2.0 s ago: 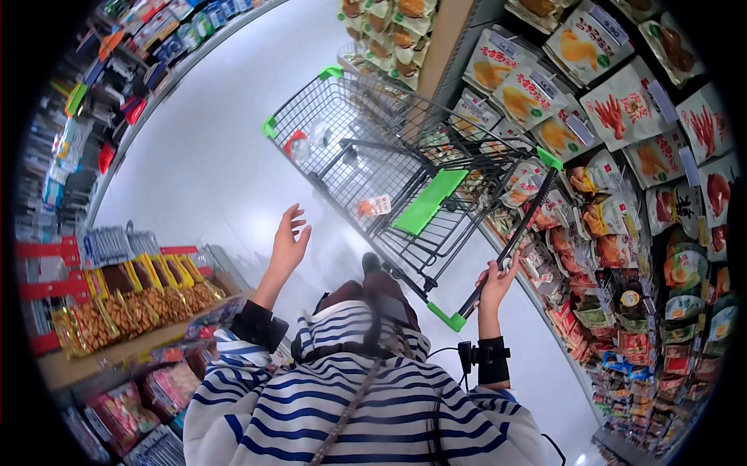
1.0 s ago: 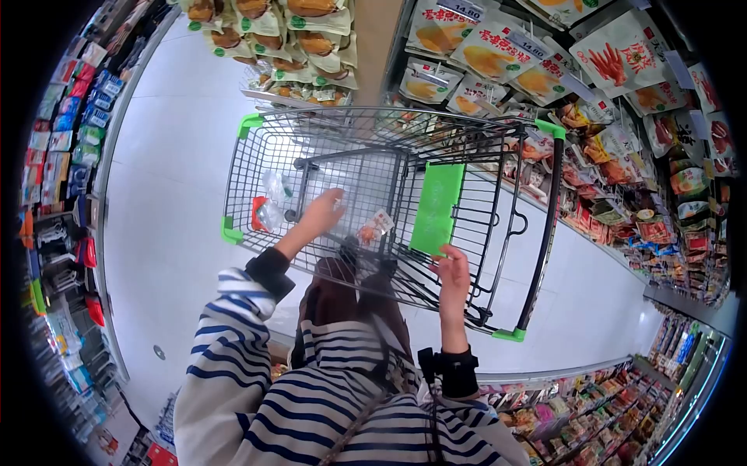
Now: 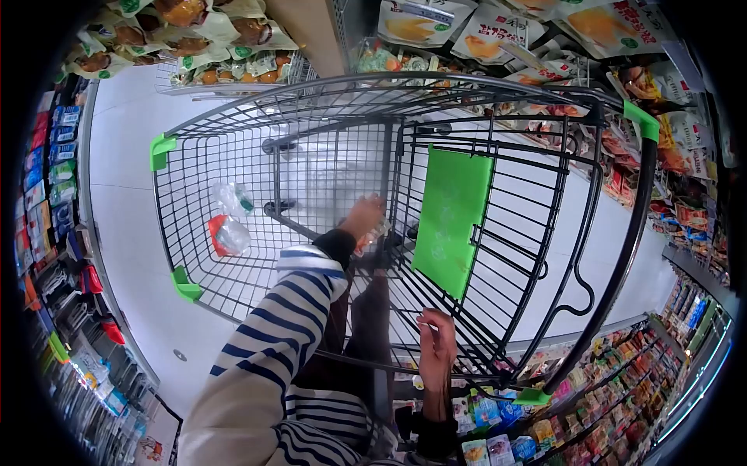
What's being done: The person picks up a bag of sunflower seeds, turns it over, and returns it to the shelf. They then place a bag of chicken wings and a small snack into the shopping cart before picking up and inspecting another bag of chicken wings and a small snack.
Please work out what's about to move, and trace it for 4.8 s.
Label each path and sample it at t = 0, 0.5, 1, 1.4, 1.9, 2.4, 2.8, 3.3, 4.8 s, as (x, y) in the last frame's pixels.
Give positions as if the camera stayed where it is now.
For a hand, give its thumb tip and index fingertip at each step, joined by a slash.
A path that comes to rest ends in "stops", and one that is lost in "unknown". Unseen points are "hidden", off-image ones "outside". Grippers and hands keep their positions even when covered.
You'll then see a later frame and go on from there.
white and red chicken wing pouch: (371, 238) (364, 241) (360, 255) (450, 465) outside outside outside stops
left hand: (376, 219)/(383, 210) (374, 230)/(374, 226) (366, 251)/(364, 243) outside outside outside outside outside outside
right hand: (425, 327)/(427, 316) (430, 337)/(432, 328) (445, 382)/(449, 373) (503, 443)/(508, 436) outside outside outside outside outside

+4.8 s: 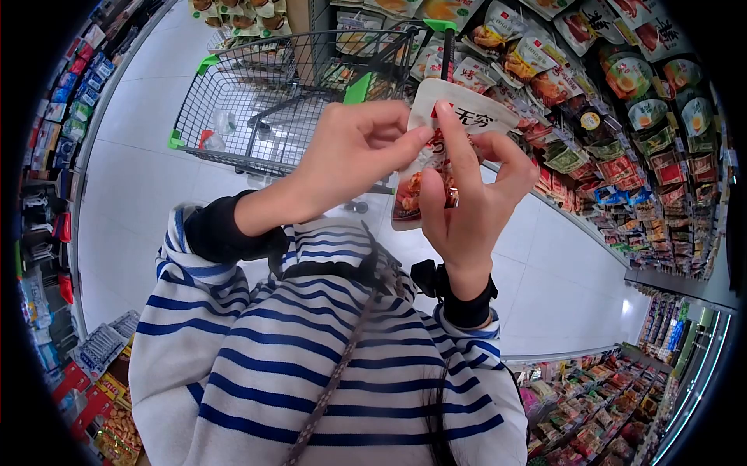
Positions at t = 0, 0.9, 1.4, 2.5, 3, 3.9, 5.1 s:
white and red chicken wing pouch: (444, 154) (443, 152) (445, 151) (447, 129) (446, 137) (444, 144) (440, 129)
left hand: (421, 136)/(416, 144) (414, 134)/(415, 137) (416, 135)/(419, 135) (412, 122)/(421, 118) (415, 137)/(422, 125) (411, 141)/(422, 131) (431, 149)/(447, 152)
right hand: (428, 169)/(445, 113) (447, 169)/(463, 116) (451, 169)/(466, 116) (457, 175)/(450, 158) (460, 183)/(453, 167) (461, 193)/(454, 173) (447, 198)/(481, 176)

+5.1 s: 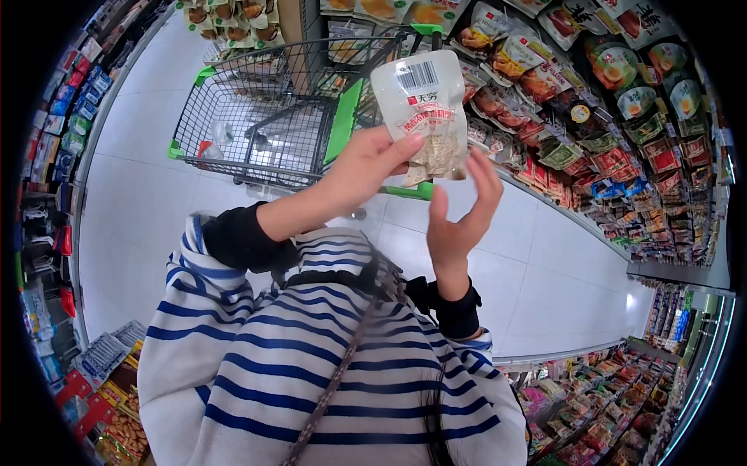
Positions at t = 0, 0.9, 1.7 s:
white and red chicken wing pouch: (425, 116) (362, 157) (330, 283)
left hand: (417, 135)/(434, 139) (352, 177)/(361, 178) (307, 265)/(313, 257)
right hand: (436, 182)/(467, 158) (386, 197)/(391, 187) (352, 276)/(344, 278)

